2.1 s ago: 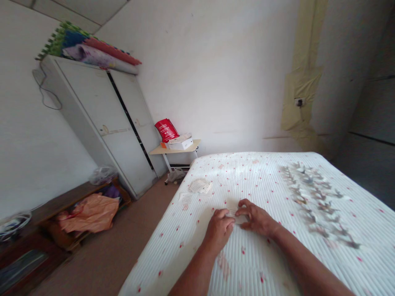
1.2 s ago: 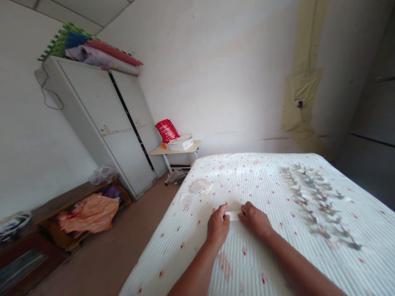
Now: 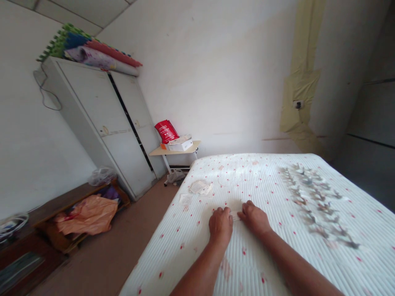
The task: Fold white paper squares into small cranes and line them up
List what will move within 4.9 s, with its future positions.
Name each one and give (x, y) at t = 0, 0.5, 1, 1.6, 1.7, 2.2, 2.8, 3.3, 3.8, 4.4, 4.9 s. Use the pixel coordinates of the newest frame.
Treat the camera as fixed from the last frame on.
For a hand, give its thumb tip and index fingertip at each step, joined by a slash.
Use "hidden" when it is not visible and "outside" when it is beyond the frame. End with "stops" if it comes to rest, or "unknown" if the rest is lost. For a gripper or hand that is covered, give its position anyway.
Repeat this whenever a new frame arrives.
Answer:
right hand: (241, 212)/(244, 214) (240, 210)/(239, 214) (238, 214)/(241, 214) (242, 217)/(241, 213) (244, 216)/(242, 213) (249, 215)/(243, 213) (243, 217)/(243, 214) (244, 217)/(243, 214) (245, 216)/(243, 214) (238, 215)/(242, 213) (247, 216)/(242, 209)

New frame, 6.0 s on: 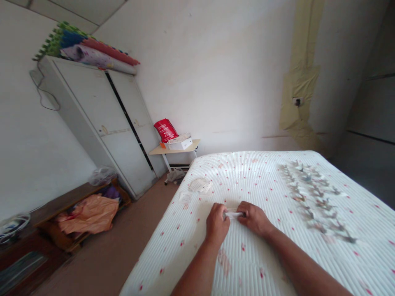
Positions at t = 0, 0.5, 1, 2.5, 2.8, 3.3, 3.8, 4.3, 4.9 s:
left hand: (223, 218)/(227, 213) (222, 216)/(229, 214) (222, 216)/(227, 217) (225, 210)/(224, 212) (226, 211)/(224, 208) (226, 212)/(226, 210) (227, 214)/(226, 210) (228, 213)/(226, 210) (225, 214)/(225, 209)
right hand: (243, 218)/(239, 219) (243, 217)/(233, 211) (242, 215)/(238, 218) (241, 207)/(240, 210) (241, 208)/(238, 204) (237, 209)/(239, 208) (241, 211)/(239, 207) (246, 209)/(239, 207) (246, 209)/(239, 207)

